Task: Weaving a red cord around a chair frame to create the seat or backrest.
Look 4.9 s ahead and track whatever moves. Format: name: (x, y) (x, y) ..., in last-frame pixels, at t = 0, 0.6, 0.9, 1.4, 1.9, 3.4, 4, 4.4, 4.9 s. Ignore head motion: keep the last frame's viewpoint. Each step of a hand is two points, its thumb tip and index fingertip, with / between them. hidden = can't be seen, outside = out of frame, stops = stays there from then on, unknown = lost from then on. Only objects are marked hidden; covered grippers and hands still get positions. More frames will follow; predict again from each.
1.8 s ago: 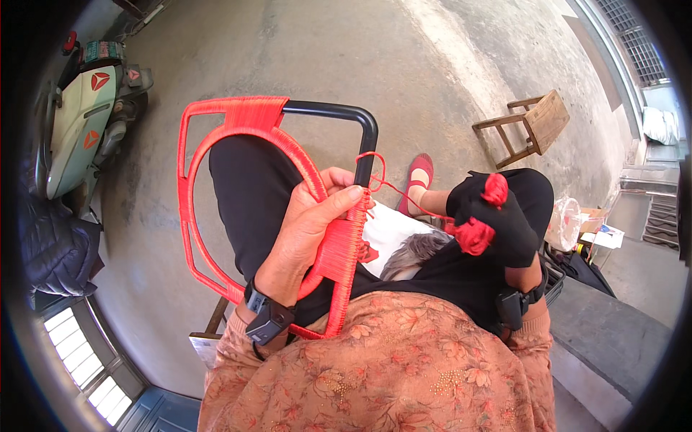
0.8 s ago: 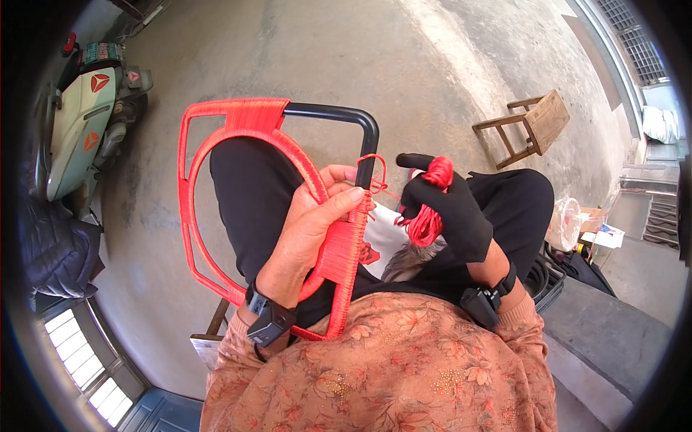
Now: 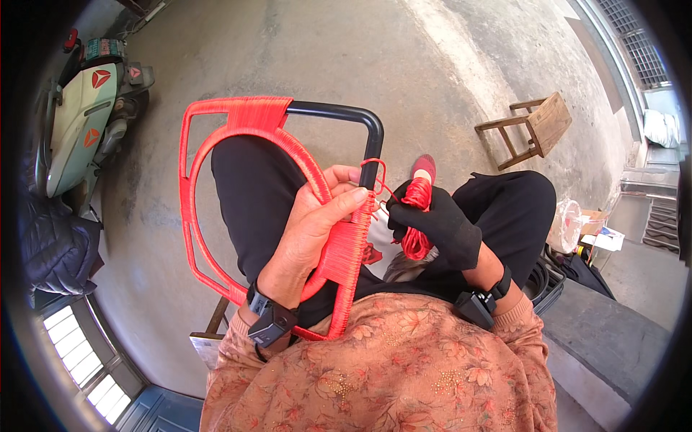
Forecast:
chair frame wrapped in red cord: (309, 167) (308, 168) (312, 167) (310, 168) (281, 165) (221, 207) (191, 227) (263, 175) (342, 157)
bundle of red cord: (417, 214) (439, 235) (473, 219) (459, 214) (475, 169) (428, 103) (383, 97) (469, 118) (442, 171)
left hand: (362, 192)/(363, 177) (361, 190)/(361, 177) (364, 190)/(364, 178) (360, 192)/(362, 186) (323, 186)/(331, 176) (161, 255)/(269, 178) (158, 257)/(231, 178) (283, 210)/(305, 161) (382, 178)/(385, 180)
right hand: (394, 208)/(393, 212) (413, 246)/(420, 243) (447, 224)/(443, 214) (441, 209)/(439, 210) (451, 155)/(451, 133) (428, 32)/(399, 30) (364, 31)/(353, 18) (429, 94)/(422, 72) (422, 183)/(420, 168)

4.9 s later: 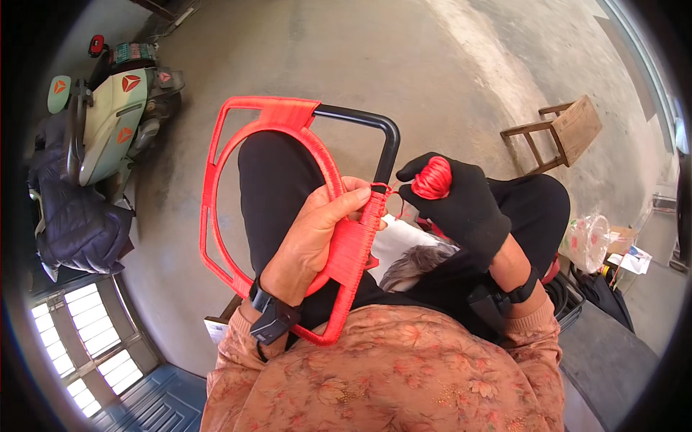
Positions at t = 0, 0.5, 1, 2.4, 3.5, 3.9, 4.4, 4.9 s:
chair frame wrapped in red cord: (327, 166) (283, 168) (270, 191) (291, 181) (306, 164) (302, 165) (232, 191) (224, 198)
bundle of red cord: (431, 181) (371, 207) (309, 245) (390, 215) (439, 183) (418, 194) (409, 180) (366, 221)
left hand: (364, 188)/(371, 189) (304, 200)/(318, 188) (251, 220)/(290, 197) (331, 217)/(331, 202) (352, 198)/(354, 198) (345, 199)/(350, 196) (208, 175)/(237, 186) (178, 212)/(226, 215)
right hand: (407, 194)/(409, 178) (336, 207)/(330, 181) (283, 248)/(272, 217) (353, 204)/(353, 206) (398, 181)/(415, 172) (382, 194)/(388, 195) (373, 173)/(377, 166) (330, 233)/(324, 216)

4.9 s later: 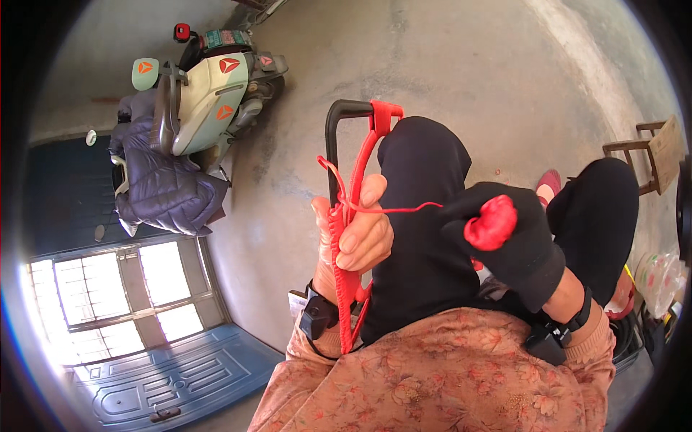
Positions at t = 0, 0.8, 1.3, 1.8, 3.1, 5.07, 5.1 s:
chair frame wrapped in red cord: (356, 184) (420, 159) (450, 159) (451, 155) (378, 184) (378, 189) (380, 189)
bundle of red cord: (490, 225) (563, 169) (532, 187) (526, 178) (444, 160) (441, 181) (441, 182)
left hand: (304, 192)/(355, 200) (453, 166)/(453, 176) (494, 196)/(495, 179) (495, 196)/(495, 177) (354, 173)/(381, 176) (353, 174)/(381, 198) (355, 175)/(383, 197)
right hand: (453, 231)/(451, 214) (527, 156)/(531, 146) (507, 202)/(509, 185) (504, 186)/(508, 174) (405, 168)/(404, 145) (403, 195)/(420, 169) (404, 195)/(420, 169)

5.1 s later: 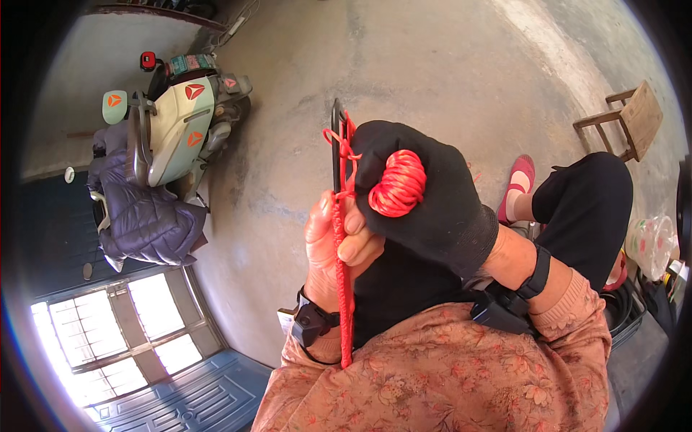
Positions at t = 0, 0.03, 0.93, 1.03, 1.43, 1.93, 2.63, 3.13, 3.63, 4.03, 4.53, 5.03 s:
chair frame wrapped in red cord: (339, 200) (341, 199) (363, 170) (363, 171) (365, 168) (370, 174) (370, 170) (369, 170) (375, 171) (372, 171) (379, 170) (378, 167)
bundle of red cord: (398, 184) (399, 184) (464, 203) (463, 203) (473, 203) (501, 197) (532, 192) (467, 223) (483, 199) (523, 192) (452, 235) (418, 168)
left hand: (313, 188)/(343, 209) (315, 188)/(344, 207) (402, 179)/(403, 181) (401, 180)/(405, 180) (404, 178)/(418, 183) (411, 184)/(413, 190) (410, 182)/(420, 181) (408, 182)/(418, 180) (421, 189)/(423, 181) (412, 179)/(415, 186) (403, 170)/(414, 157) (417, 182)/(424, 166)
right hand: (362, 203)/(375, 175) (363, 203)/(375, 174) (458, 157)/(436, 168) (458, 159)/(445, 171) (473, 158)/(467, 174) (484, 159)/(480, 165) (497, 185)/(497, 155) (460, 216)/(451, 206) (455, 183)/(460, 195) (535, 142)/(514, 133) (426, 214)/(423, 205) (436, 150)/(438, 109)

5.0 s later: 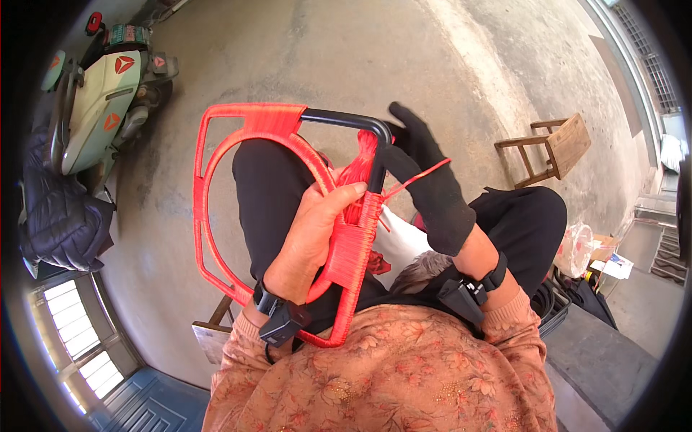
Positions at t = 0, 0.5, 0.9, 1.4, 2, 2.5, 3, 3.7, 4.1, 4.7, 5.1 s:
bundle of red cord: (360, 173) (351, 170) (352, 169) (414, 183) (423, 206) (481, 175) (469, 224) (449, 204) (431, 211) (439, 224) (463, 231)
left hand: (360, 188)/(365, 172) (345, 183)/(349, 159) (345, 197)/(348, 152) (359, 191)/(365, 170) (378, 197)/(384, 191) (370, 193)/(375, 195) (370, 193)/(381, 195) (375, 192)/(375, 169) (371, 191)/(370, 170) (366, 187)/(372, 182) (364, 183)/(373, 182)
right hand: (384, 156)/(390, 117) (368, 178)/(395, 127) (353, 196)/(380, 132) (440, 165)/(427, 138) (418, 208)/(418, 186) (508, 140)/(490, 133) (454, 214)/(444, 207) (421, 207)/(426, 168) (396, 220)/(402, 191) (409, 219)/(413, 215) (450, 225)/(446, 230)

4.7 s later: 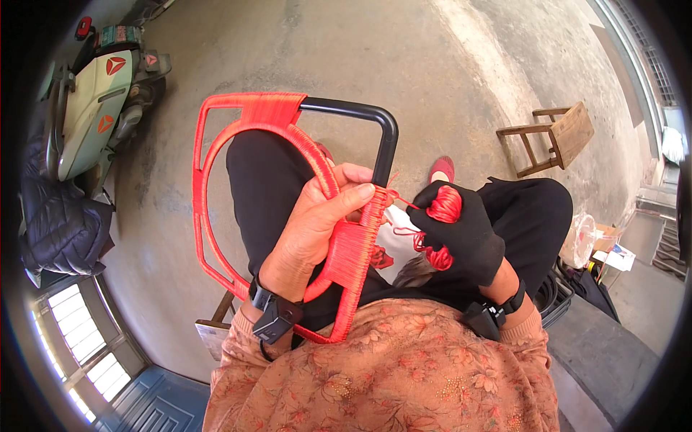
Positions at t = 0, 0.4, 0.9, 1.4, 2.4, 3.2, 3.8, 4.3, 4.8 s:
bundle of red cord: (442, 218) (468, 227) (458, 218) (475, 166) (397, 131) (373, 143) (492, 213) (526, 206) (441, 229)
left hand: (366, 181)/(371, 175) (364, 177)/(373, 176) (368, 181)/(373, 187) (370, 181)/(371, 185) (354, 166)/(377, 164) (374, 185)/(385, 188) (376, 187)/(381, 184) (378, 185)/(381, 183) (374, 185)/(377, 176)
right hand: (411, 213)/(416, 208) (455, 221)/(451, 226) (469, 175)/(465, 193) (501, 140)/(481, 123) (443, 164)/(449, 145) (421, 163)/(419, 140) (560, 224)/(539, 223) (549, 183)/(538, 157) (414, 225)/(417, 223)

